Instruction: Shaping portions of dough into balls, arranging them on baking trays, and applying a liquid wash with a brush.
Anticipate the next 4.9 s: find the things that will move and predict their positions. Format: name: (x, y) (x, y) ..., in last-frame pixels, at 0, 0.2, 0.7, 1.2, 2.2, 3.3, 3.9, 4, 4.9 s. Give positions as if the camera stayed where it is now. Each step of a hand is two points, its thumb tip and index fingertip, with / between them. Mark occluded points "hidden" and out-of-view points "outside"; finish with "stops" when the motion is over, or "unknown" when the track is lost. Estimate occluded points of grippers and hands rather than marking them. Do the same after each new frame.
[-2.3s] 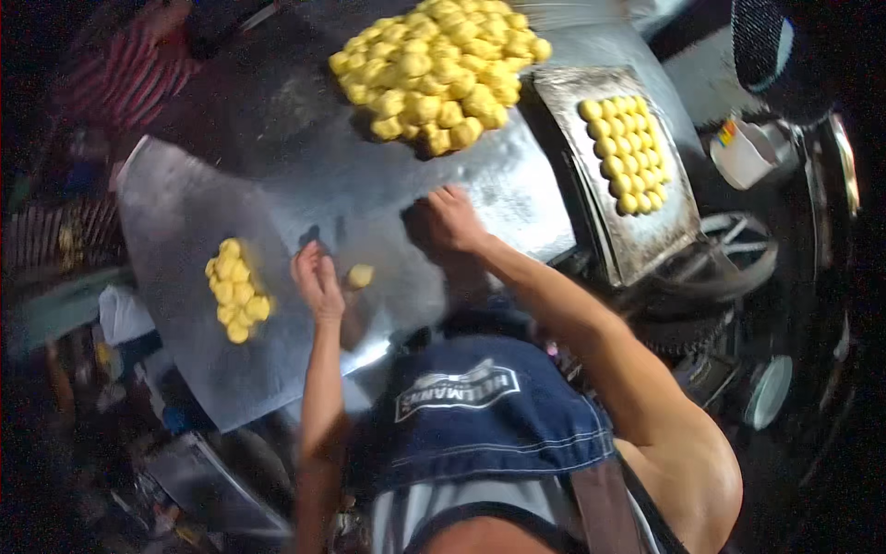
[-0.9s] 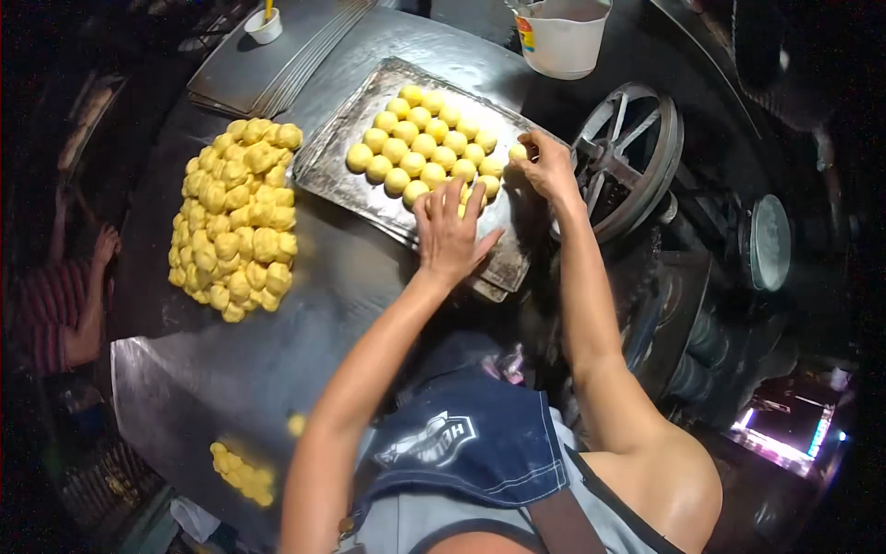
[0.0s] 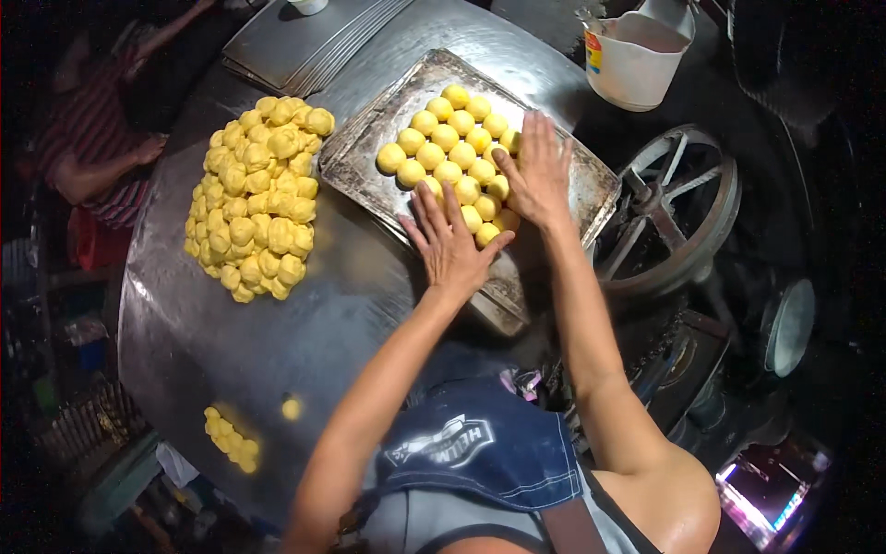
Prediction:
metal baking tray: (468, 183) (468, 183) (456, 190) (480, 186) (241, 404) (507, 485) (558, 428) (569, 391) (589, 443)
left hand: (512, 236)/(446, 181) (491, 223)/(420, 182) (457, 277)/(443, 288) (465, 280)/(450, 288) (247, 467)/(237, 433) (357, 511)/(406, 489) (495, 358)/(487, 360) (504, 316)/(494, 323) (167, 271)/(166, 264)
right hand: (494, 157)/(533, 116) (489, 157)/(523, 122) (563, 129)/(569, 126) (585, 140)/(589, 139) (416, 423)/(423, 383) outside/(566, 546) (365, 433)/(354, 429) (347, 431)/(337, 428) (264, 396)/(272, 398)

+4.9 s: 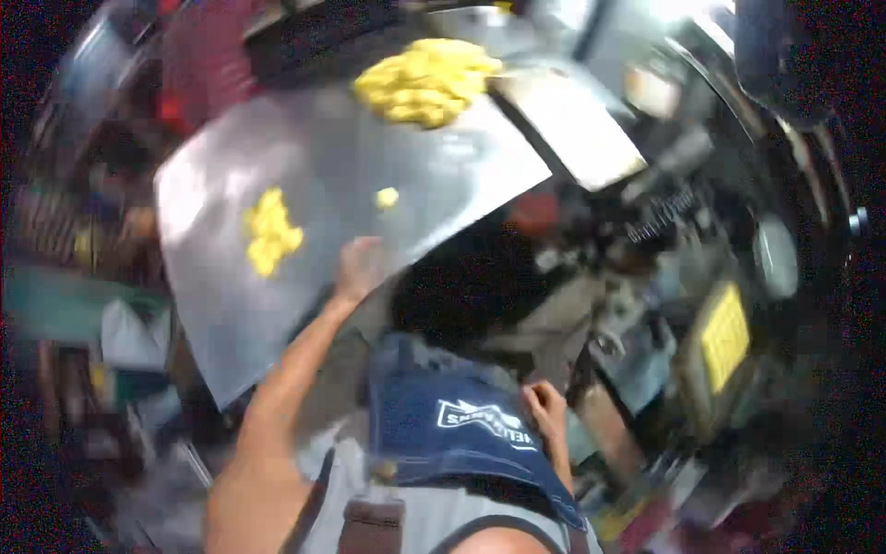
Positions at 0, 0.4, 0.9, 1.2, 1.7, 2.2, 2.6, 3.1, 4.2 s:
yellow dough ball: (386, 198) (386, 198) (418, 210) (418, 233) hidden hidden hidden (449, 179) (533, 109)
yellow dough ball: hidden hidden hidden hidden (264, 253) (351, 261) (344, 271) (339, 272) (380, 264)
left hand: (376, 248)/(374, 239) (343, 333)/(340, 327) (324, 318)/(317, 316) (312, 303)/(303, 302) (270, 262)/(257, 256) (353, 260)/(351, 257) (353, 253)/(346, 261) (347, 256)/(329, 255) (383, 247)/(374, 259)
right hand: (526, 389)/(527, 392) (437, 271)/(434, 225) (430, 199)/(430, 180) (438, 217)/(440, 196) (423, 186)/(429, 187) (405, 167)/(414, 177) (389, 186)/(395, 185) (482, 154)/(476, 140) (247, 214)/(243, 195)

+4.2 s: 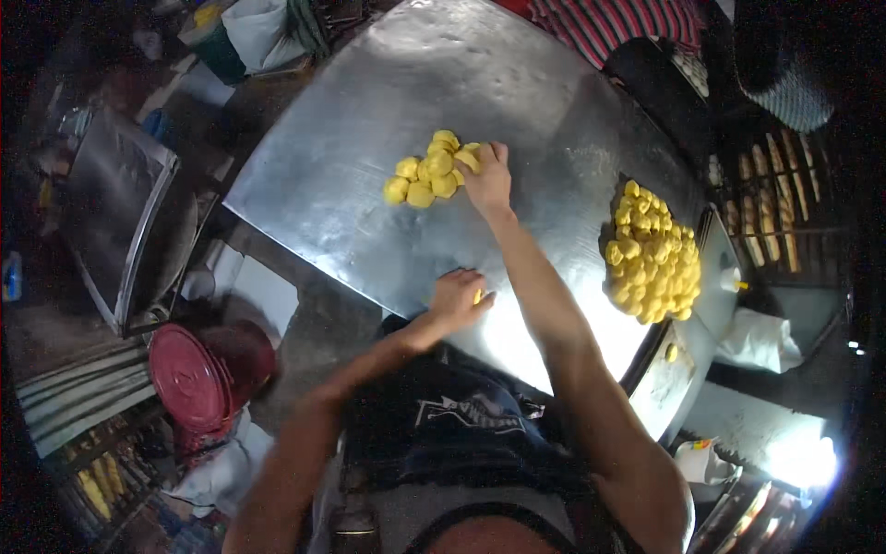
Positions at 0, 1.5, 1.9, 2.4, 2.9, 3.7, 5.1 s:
yellow dough ball: (476, 295) hidden hidden hidden hidden hidden (445, 278)
left hand: (491, 291)/(479, 287) (471, 223)/(470, 207) (458, 247)/(464, 233) (455, 245)/(459, 231) (463, 236)/(466, 226) (438, 259)/(440, 248) (429, 268)/(421, 252)
right hand: (464, 160)/(477, 147) (534, 278)/(546, 262) (532, 315)/(538, 297) (542, 306)/(550, 295) (542, 296)/(549, 285) (540, 313)/(546, 310) (548, 313)/(554, 302)

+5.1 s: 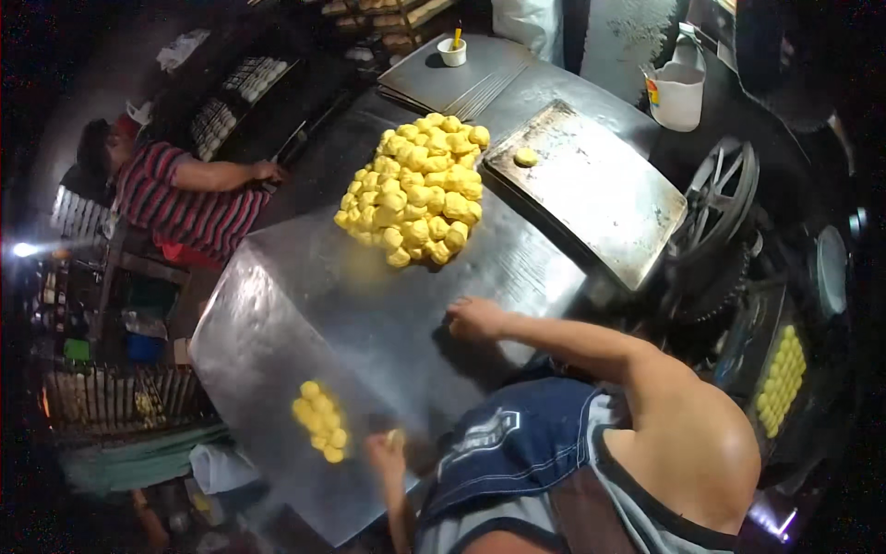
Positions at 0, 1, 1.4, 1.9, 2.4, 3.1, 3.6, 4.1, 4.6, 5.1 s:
yellow dough ball: (395, 439) hidden hidden (568, 124) stops
left hand: (397, 434)/(384, 437) (479, 262)/(467, 254) (405, 413)/(379, 414) (410, 414)/(382, 415) (337, 439)/(328, 446) (412, 416)/(397, 414) (404, 433)/(391, 423) (403, 431)/(389, 421) (396, 428)/(384, 419) (390, 422)/(377, 414)
right hand: (456, 327)/(449, 315) (514, 174)/(503, 159) (544, 108)/(547, 96) (331, 399)/(322, 390) (413, 381)/(411, 374) (483, 335)/(469, 329) (467, 349)/(450, 336) (469, 334)/(461, 324) (477, 321)/(460, 318) (471, 317)/(452, 313)

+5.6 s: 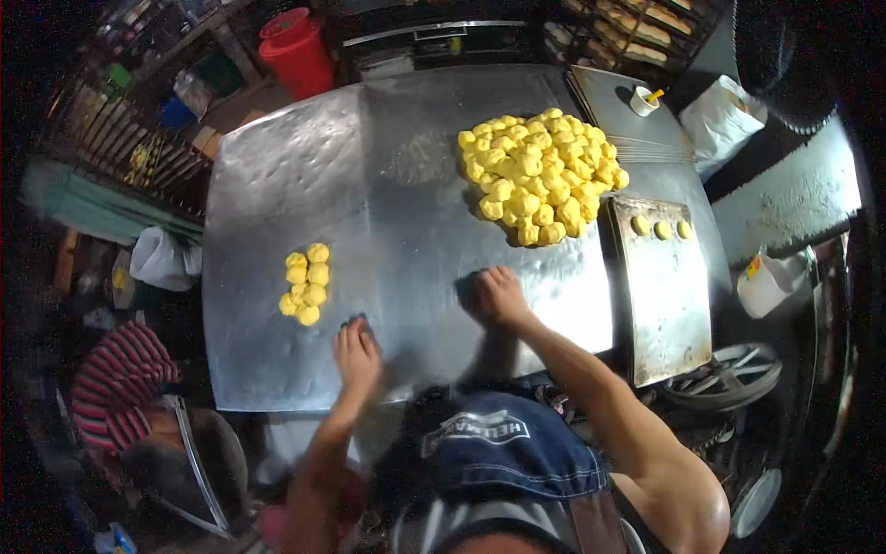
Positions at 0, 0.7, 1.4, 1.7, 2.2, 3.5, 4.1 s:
yellow dough ball: hidden hidden (371, 353) (424, 339) (653, 265) (666, 270) (666, 270)
yellow dough ball: hidden hidden hidden hidden hidden (326, 273) (400, 365)
left hand: (366, 335)/(360, 323) (385, 321)/(368, 307) (367, 350)/(358, 336) (415, 337)/(404, 329) (641, 267)/(640, 252) (378, 337)/(364, 320) (415, 355)/(392, 342)
right hand: (488, 305)/(479, 280) (462, 275)/(480, 272) (488, 300)/(489, 285) (540, 293)/(546, 276) (668, 256)/(686, 248) (436, 275)/(446, 259) (543, 337)/(550, 318)

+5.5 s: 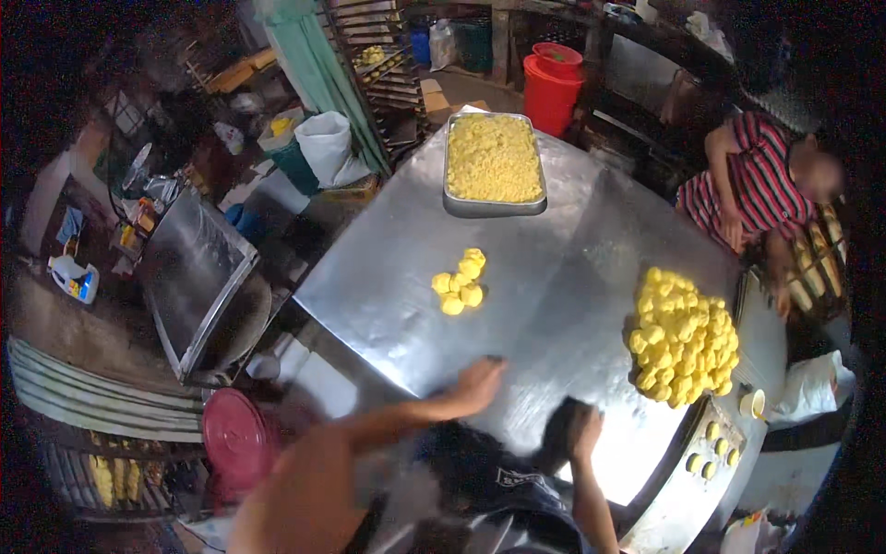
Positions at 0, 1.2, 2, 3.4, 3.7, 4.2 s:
yellow dough ball: hidden hidden hidden (639, 473) (685, 492) (679, 500)
left hand: (501, 377)/(505, 361) (483, 349)/(493, 336) (497, 351)/(496, 341) (620, 464)/(631, 446) (672, 488)/(681, 475) (519, 388)/(524, 369)
right hand: (583, 416)/(593, 403) (577, 407)/(576, 398) (588, 373)/(587, 380) (695, 482)/(695, 485) (691, 489)/(691, 492) (670, 436)/(675, 430)

